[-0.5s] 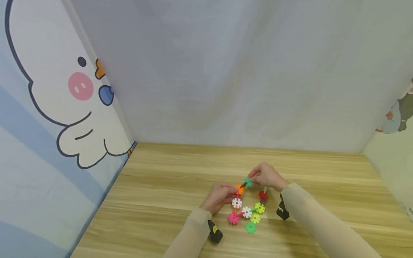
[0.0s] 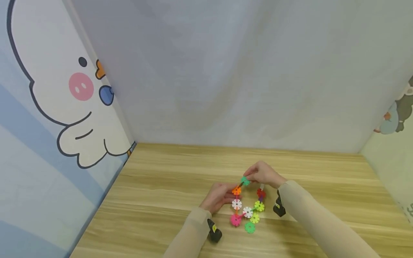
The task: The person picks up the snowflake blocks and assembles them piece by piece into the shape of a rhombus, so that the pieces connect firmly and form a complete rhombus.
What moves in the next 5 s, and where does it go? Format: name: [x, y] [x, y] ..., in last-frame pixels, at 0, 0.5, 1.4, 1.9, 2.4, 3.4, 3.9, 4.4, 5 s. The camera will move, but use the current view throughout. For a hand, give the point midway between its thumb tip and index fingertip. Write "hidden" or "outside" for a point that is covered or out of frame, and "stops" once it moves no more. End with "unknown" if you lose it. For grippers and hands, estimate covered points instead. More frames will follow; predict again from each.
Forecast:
yellow snowflake block: [255, 218] [255, 218] [255, 218] [255, 218] [255, 216] [265, 219] [268, 214] [262, 185] [245, 179]
right hand: [241, 175] [236, 175] [247, 189] [252, 213] [252, 213] [258, 215] [261, 211] [258, 180] [241, 174]

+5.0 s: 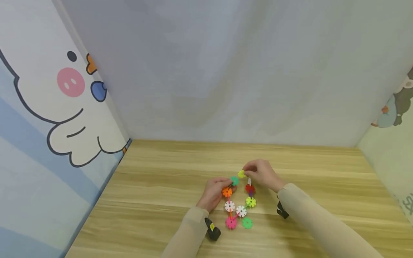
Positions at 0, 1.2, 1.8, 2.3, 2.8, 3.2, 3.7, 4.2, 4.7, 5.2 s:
light green snowflake block: [247, 223] [247, 223] [247, 223] [247, 223] [247, 223] [247, 223] [247, 223] [247, 222] [256, 224] [267, 199]
right hand: [238, 170] [236, 174] [235, 174] [235, 175] [234, 175] [240, 175] [246, 218] [241, 219] [250, 219] [261, 193]

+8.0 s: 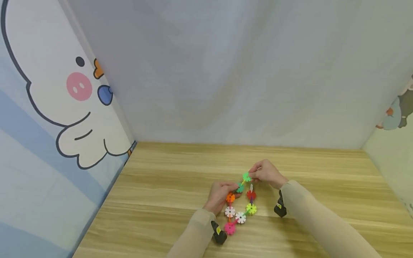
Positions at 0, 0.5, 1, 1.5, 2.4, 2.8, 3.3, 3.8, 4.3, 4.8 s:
multicolored snowflake block assembly: [240, 207] [239, 207] [239, 207] [239, 208] [245, 210] [247, 213] stops
right hand: [244, 173] [245, 173] [245, 174] [244, 175] [242, 173] [243, 176] [249, 191] stops

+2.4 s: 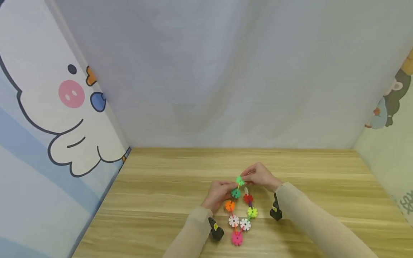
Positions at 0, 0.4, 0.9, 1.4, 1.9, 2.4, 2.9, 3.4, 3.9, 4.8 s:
multicolored snowflake block assembly: [240, 212] [242, 215] [243, 216] [243, 215] [243, 216] [243, 216] [246, 218] [247, 219] [247, 219] [248, 214]
yellow snowflake block: [238, 187] [238, 189] [239, 190] [238, 190] [239, 191] [239, 191] [239, 194] [240, 195] [241, 195] [243, 192]
light green snowflake block: [240, 181] [239, 183] [240, 184] [240, 185] [240, 186] [241, 186] [241, 187] stops
left hand: [234, 181] [235, 180] [234, 182] [235, 182] [235, 182] [234, 182] [235, 184] [236, 185] [237, 186] [237, 189]
right hand: [237, 175] [237, 178] [244, 193] [243, 194] [242, 193] [241, 194] [243, 194] [244, 195] [245, 195] [246, 191]

